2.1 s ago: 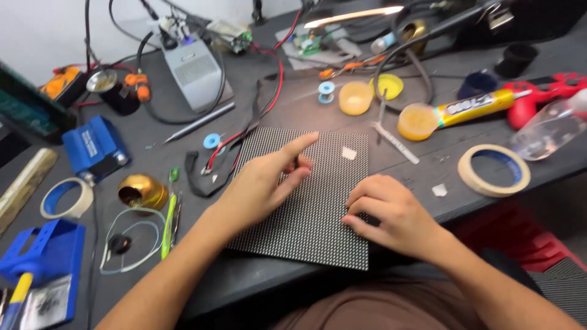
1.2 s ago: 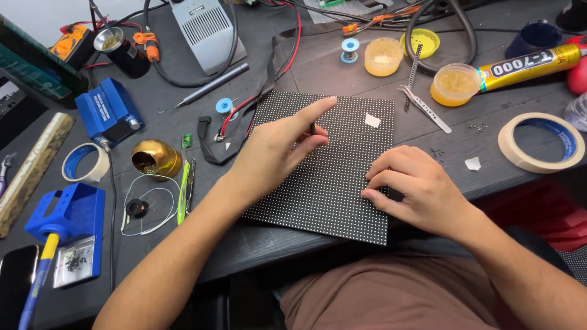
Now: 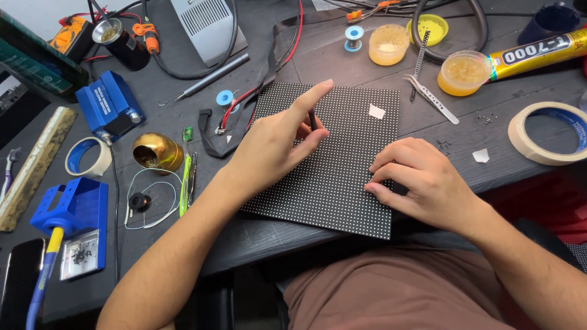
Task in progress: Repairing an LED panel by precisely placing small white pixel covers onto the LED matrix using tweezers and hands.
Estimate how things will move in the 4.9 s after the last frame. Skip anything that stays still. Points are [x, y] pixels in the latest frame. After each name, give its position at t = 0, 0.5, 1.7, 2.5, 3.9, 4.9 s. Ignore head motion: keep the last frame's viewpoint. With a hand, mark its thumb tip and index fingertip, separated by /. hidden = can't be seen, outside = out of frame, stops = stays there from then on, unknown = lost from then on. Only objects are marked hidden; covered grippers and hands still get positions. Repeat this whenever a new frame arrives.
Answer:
small black screwdriver with pink cap: [313, 121] [324, 125] [342, 124] [337, 117] [337, 128] [333, 129]
left hand: [322, 133]/[326, 83] [332, 137]/[341, 88] [344, 133]/[367, 93] [346, 123]/[359, 83] [348, 138]/[359, 87] [347, 137]/[352, 86]

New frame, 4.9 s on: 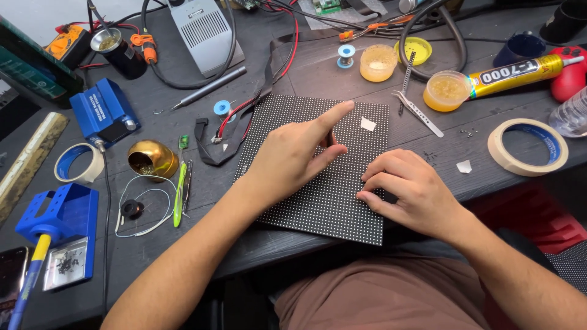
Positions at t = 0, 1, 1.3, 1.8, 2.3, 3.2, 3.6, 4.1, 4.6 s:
small black screwdriver with pink cap: [329, 138] [328, 141] [324, 140] [326, 141] [328, 131] [346, 126] [353, 123] [347, 142] [351, 148]
left hand: [343, 147]/[348, 99] [339, 146]/[345, 101] [339, 147]/[342, 97] [333, 146]/[346, 100] [340, 143]/[334, 92] [359, 155]/[387, 116] [360, 159]/[363, 151] [354, 160]/[343, 137] [354, 161]/[348, 146]
right hand: [361, 190]/[368, 190] [362, 190]/[367, 191] [361, 191]/[369, 190] [362, 189]/[368, 189] [360, 190]/[368, 192] [369, 191]/[379, 194] [378, 200]/[389, 197] [378, 202]/[390, 200] [382, 202]/[396, 199]

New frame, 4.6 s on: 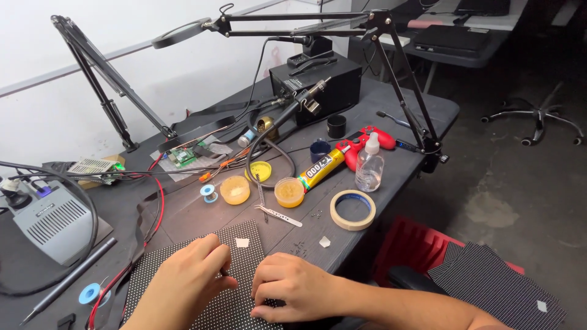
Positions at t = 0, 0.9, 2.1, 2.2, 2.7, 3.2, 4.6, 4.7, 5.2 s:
left hand: [232, 281]/[217, 272] [234, 275]/[224, 280] [242, 272]/[220, 277] [233, 276]/[226, 278] [224, 277]/[222, 275] [228, 278]/[221, 277] stops
right hand: [251, 312]/[263, 302] [253, 312]/[263, 301] [250, 312]/[258, 301] [247, 311]/[256, 302] [240, 311]/[248, 306] stops

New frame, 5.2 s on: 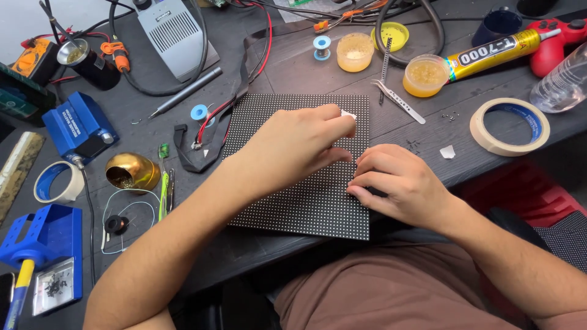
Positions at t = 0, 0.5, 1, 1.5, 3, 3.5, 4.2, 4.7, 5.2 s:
left hand: [344, 152]/[344, 136] [354, 144]/[359, 132] [355, 146]/[355, 136] [347, 153]/[345, 149] [370, 151]/[354, 142] [356, 154]/[357, 153] [358, 152]/[362, 151] [362, 155]/[367, 152] [361, 152]/[354, 154]
right hand: [350, 184]/[356, 185] [361, 195]/[369, 191] [362, 189]/[370, 190] [361, 188]/[371, 191] [379, 193]/[391, 190] stops

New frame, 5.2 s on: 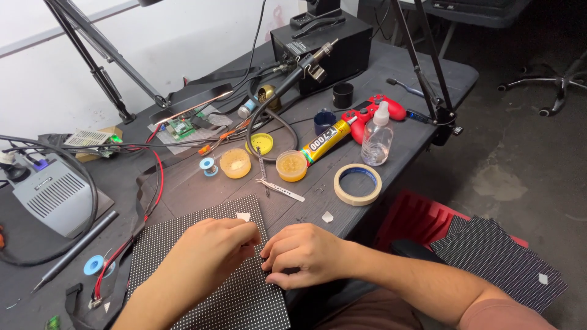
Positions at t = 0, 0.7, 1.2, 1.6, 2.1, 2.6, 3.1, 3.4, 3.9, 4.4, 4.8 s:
left hand: [248, 249]/[242, 253] [249, 251]/[252, 240] [245, 247]/[249, 228] [239, 242]/[243, 230] [243, 241]/[248, 229] [249, 244]/[252, 237] [249, 245]/[251, 239] [246, 248]/[251, 241] [252, 243]/[259, 238] [274, 244]/[273, 229] [274, 240]/[285, 212]
right hand: [266, 279]/[276, 274] [259, 278]/[270, 275] [257, 271]/[266, 272] [265, 240]/[264, 240] [265, 238]/[258, 231] [266, 237]/[265, 234] [264, 237]/[266, 237] [265, 237]/[266, 238] [265, 245]/[267, 240] [272, 240]/[274, 237] [272, 246]/[269, 235]

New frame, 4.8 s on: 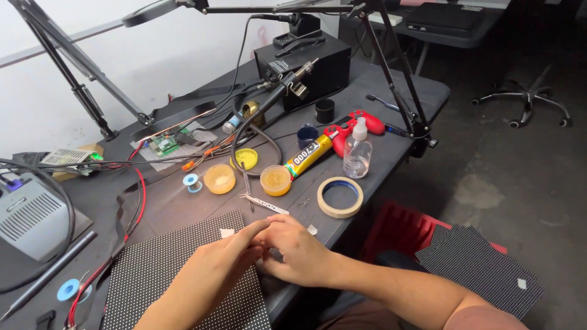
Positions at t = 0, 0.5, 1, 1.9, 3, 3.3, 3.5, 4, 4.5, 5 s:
left hand: [259, 254]/[269, 225] [257, 259]/[264, 223] [249, 254]/[255, 209] [260, 256]/[266, 217] [254, 258]/[267, 219] [257, 258]/[264, 220] [254, 253]/[260, 219] [258, 253]/[261, 225] [255, 255]/[266, 221] [259, 255]/[262, 216]
right hand: [257, 260]/[254, 249] [260, 257]/[252, 244] [261, 253]/[249, 240] [262, 259]/[257, 245] [256, 265]/[256, 257] [257, 269]/[262, 261] [256, 269]/[252, 259] stops

